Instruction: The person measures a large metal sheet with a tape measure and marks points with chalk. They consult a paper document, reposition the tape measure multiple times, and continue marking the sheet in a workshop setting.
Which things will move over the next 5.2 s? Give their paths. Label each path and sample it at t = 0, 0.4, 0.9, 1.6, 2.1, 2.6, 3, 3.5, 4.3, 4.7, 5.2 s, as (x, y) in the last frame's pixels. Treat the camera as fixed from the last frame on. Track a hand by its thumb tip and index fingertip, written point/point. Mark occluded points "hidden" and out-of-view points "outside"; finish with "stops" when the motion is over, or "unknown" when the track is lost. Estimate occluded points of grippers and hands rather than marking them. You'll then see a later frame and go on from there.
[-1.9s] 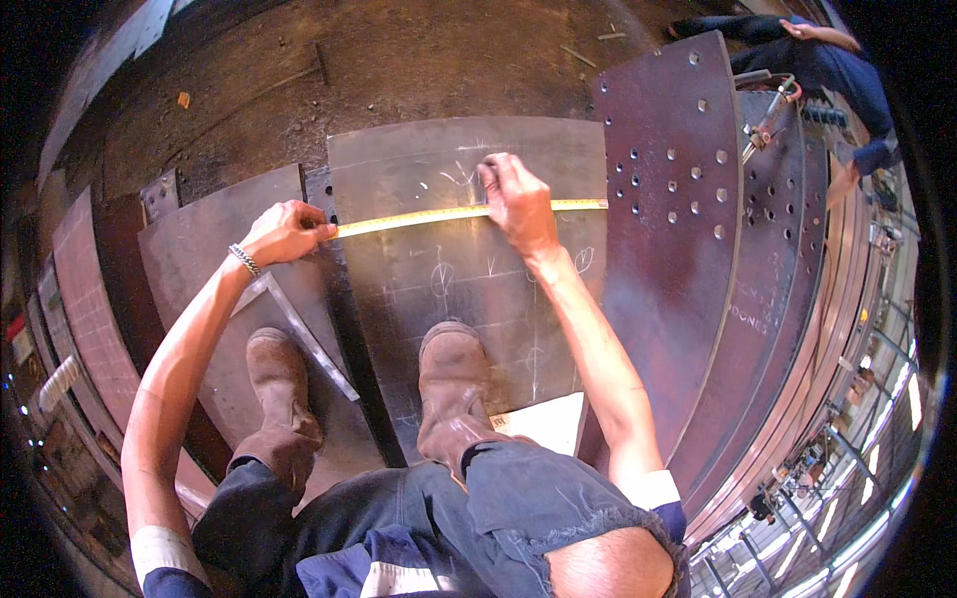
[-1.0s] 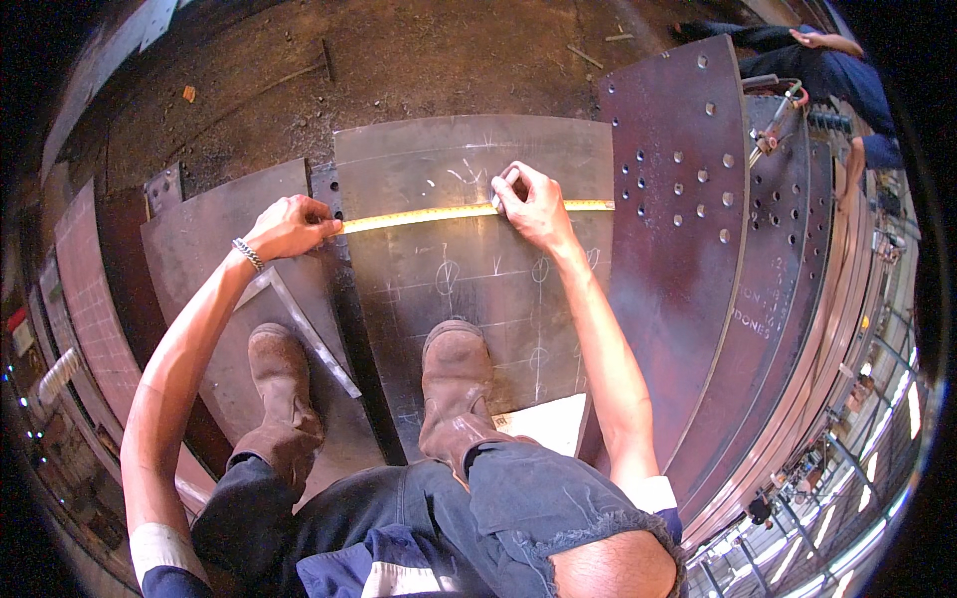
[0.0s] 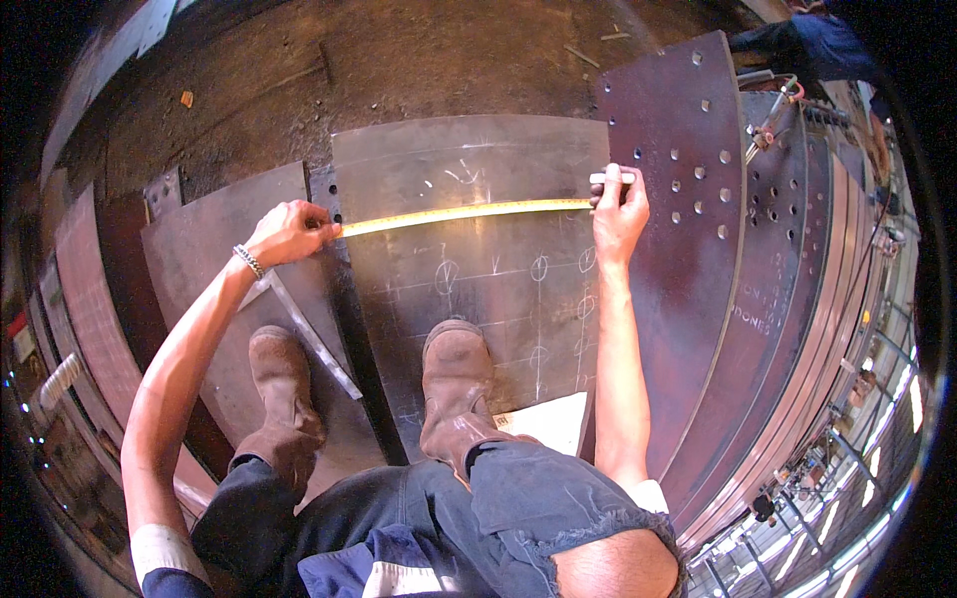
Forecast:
yellow tape measure: (455, 212) (461, 177) (423, 129) (424, 136) (424, 135) (444, 156) (450, 162) (458, 158) (459, 159) (457, 157) (454, 166)
white chalk stick: (607, 178) (651, 185) hidden hidden hidden hidden hidden hidden hidden hidden hidden
left hand: (340, 228)/(323, 234) (330, 202)/(316, 207) (291, 177)/(274, 190) (292, 182)/(275, 197) (287, 186)/(271, 199) (305, 190)/(294, 197) (315, 184)/(304, 186) (329, 175)/(314, 179) (331, 175)/(314, 185) (330, 178)/(316, 185) (330, 188)/(318, 195)
right hand: (613, 165)/(605, 173) (661, 174)/(652, 180) (490, 245)/(491, 200) (491, 243)/(494, 194) (505, 239)/(501, 218) (610, 161)/(615, 163) (608, 157)/(612, 162) (614, 149)/(616, 158) (612, 148)/(617, 157) (615, 132)/(609, 126) (490, 135)/(525, 139)

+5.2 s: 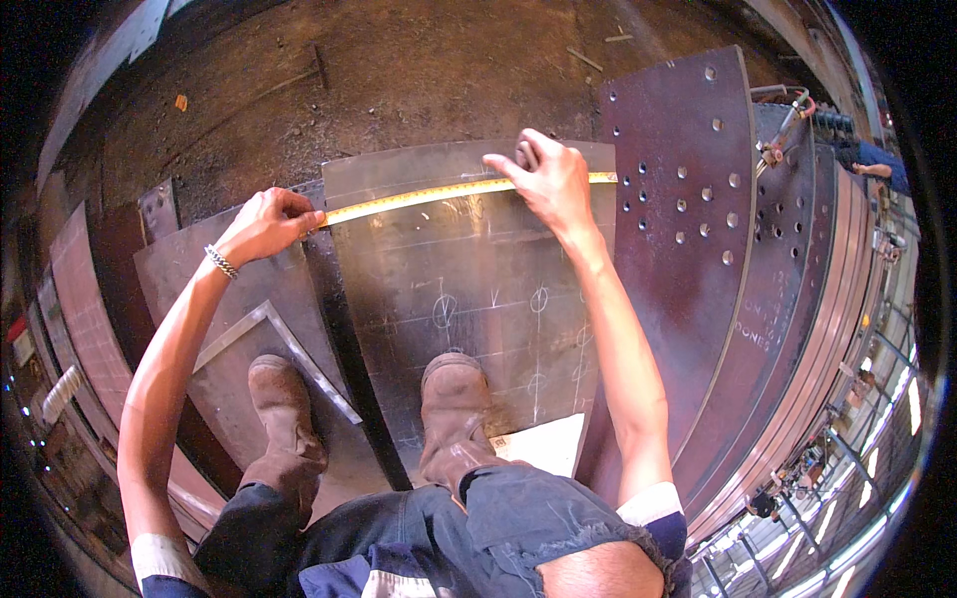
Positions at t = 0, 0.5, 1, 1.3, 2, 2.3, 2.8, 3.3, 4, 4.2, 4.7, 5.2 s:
white chalk stick: hidden hidden hidden hidden (584, 164) (508, 162) (498, 166) (492, 167) (493, 167) (491, 167) (490, 166) (490, 157)
right hand: (489, 161)/(527, 163) (487, 166)/(516, 149) (489, 165)/(521, 151) (484, 153)/(519, 146) (608, 144)/(584, 161) (514, 140)/(508, 156) (496, 142)/(497, 164) (487, 144)/(490, 161) (485, 148)/(489, 161) (484, 149)/(490, 160) (483, 148)/(491, 160) (481, 136)/(487, 139)

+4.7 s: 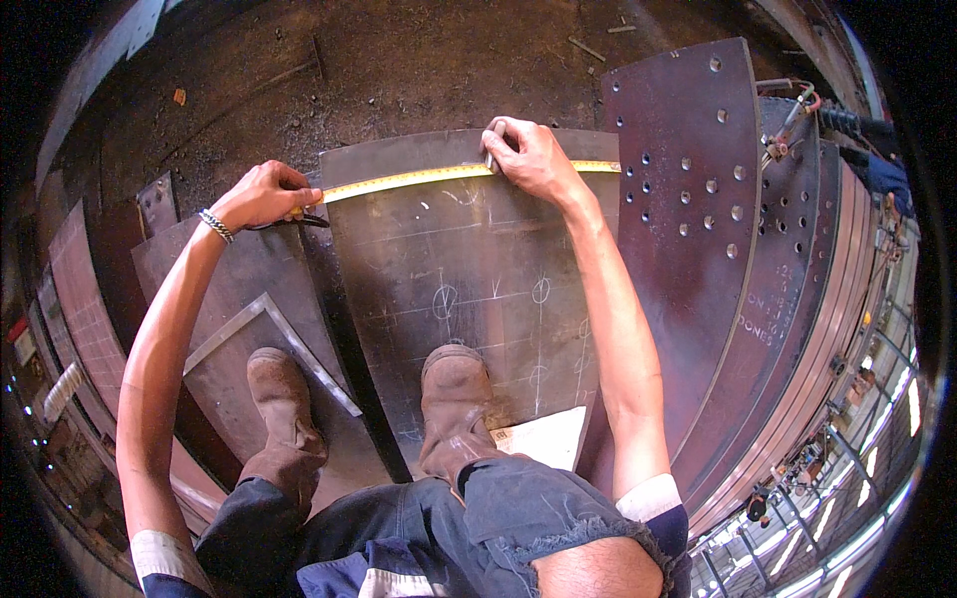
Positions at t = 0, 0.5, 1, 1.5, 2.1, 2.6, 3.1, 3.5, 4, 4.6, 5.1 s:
yellow tape measure: (449, 172) (447, 173) (449, 172) (448, 171) (450, 170) (479, 232) (460, 197) (459, 195) (464, 214) (469, 223) (469, 220)
white chalk stick: (490, 154) (490, 145) (491, 156) (489, 156) (583, 150) (668, 236) hidden hidden hidden hidden (645, 307)
smudged paper drawing: (546, 437) (546, 437) (546, 437) (546, 437) (546, 437) (546, 437) (546, 437) (535, 445) (534, 431) (552, 330) (547, 330)
left hand: (320, 193)/(299, 204) (318, 194)/(303, 203) (319, 193)/(300, 205) (318, 193)/(298, 207) (318, 194)/(301, 202) (337, 258)/(325, 256) (317, 234)/(296, 244) (318, 232)/(298, 239) (322, 243)/(305, 247) (335, 245)/(318, 244) (335, 246)/(313, 246)
right hand: (483, 135)/(491, 148) (480, 124)/(487, 127) (486, 134)/(490, 150) (482, 133)/(490, 149) (593, 138)/(581, 145) (666, 229)/(663, 213) (619, 364)/(625, 360) (563, 423)/(584, 420) (563, 425)/(575, 425) (608, 289)/(629, 269) (633, 291)/(636, 295)

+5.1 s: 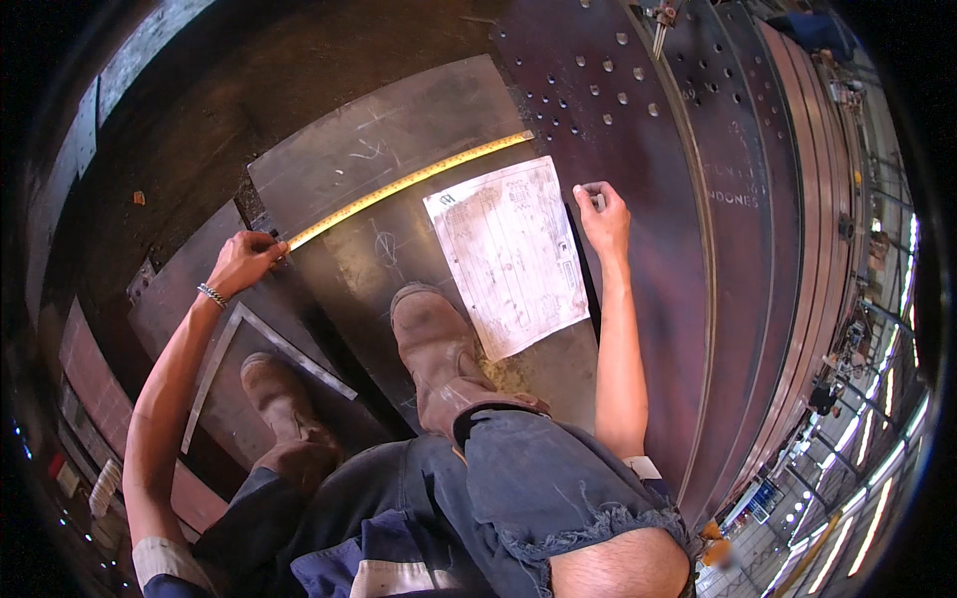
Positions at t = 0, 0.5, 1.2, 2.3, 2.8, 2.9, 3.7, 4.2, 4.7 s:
white chalk stick: (598, 200) (595, 208) (587, 212) (586, 215) (585, 209) (584, 209) (584, 210) (586, 207) hidden
left hand: (287, 244)/(273, 254) (286, 244)/(270, 257) (286, 243)/(270, 258) (283, 249)/(271, 257) (286, 245)/(272, 255) (287, 244)/(272, 256) (285, 245)/(275, 255) (286, 245)/(276, 254) (263, 215)/(254, 219)
right hand: (578, 189)/(585, 194) (578, 195)/(582, 201) (569, 200)/(574, 206) (567, 204)/(574, 209) (567, 198)/(574, 202) (566, 197)/(573, 202) (565, 197)/(571, 203) (569, 194)/(574, 200) (493, 171)/(497, 144)

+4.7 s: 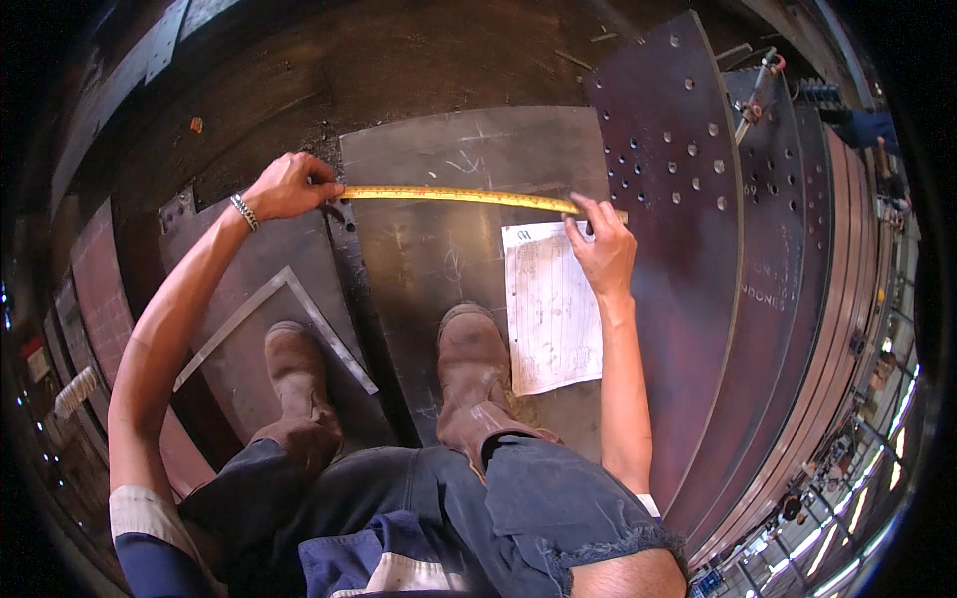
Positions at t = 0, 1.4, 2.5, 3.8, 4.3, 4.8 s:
yellow tape measure: (467, 194) (449, 178) (448, 180) (430, 159) (428, 171) (421, 177)
left hand: (340, 191)/(327, 190) (430, 124)/(427, 91) (437, 124)/(433, 92) (413, 112)/(407, 77) (411, 132)/(404, 101) (408, 138)/(401, 109)
right hand: (570, 221)/(581, 197) (468, 253)/(479, 245) (465, 259)/(476, 249) (443, 234)/(458, 231) (436, 231)/(450, 224) (432, 235)/(445, 231)

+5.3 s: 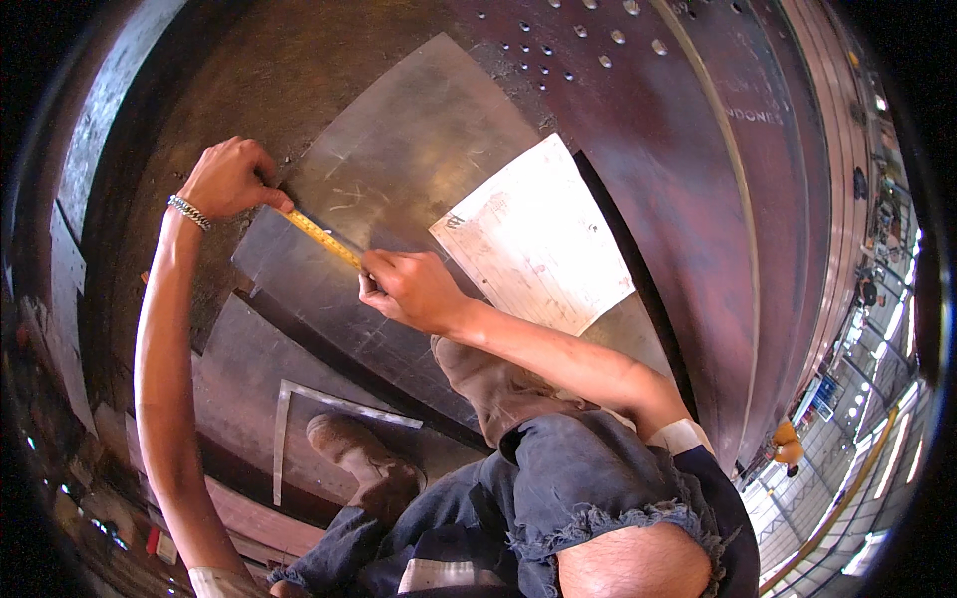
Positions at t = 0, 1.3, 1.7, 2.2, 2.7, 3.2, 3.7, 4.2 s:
yellow tape measure: (321, 238) (310, 205) (312, 206) (309, 206) (312, 221) (419, 206) (455, 193) (431, 193)
white chalk stick: hidden (365, 248) (363, 248) (363, 248) (448, 188) (541, 134) (566, 114) (523, 89)
left hand: (283, 207)/(257, 182) (281, 176)/(258, 141) (282, 177)/(257, 146) (280, 176)/(257, 143) (255, 239)/(230, 246) (346, 291)/(326, 317) (388, 266)/(363, 280) (367, 272)/(349, 293)
right hand: (365, 286)/(373, 276) (350, 254)/(358, 243) (350, 254)/(358, 243) (349, 253)/(358, 242) (395, 216)/(403, 204) (511, 123)/(508, 136) (527, 104)/(532, 106) (494, 93)/(513, 101)

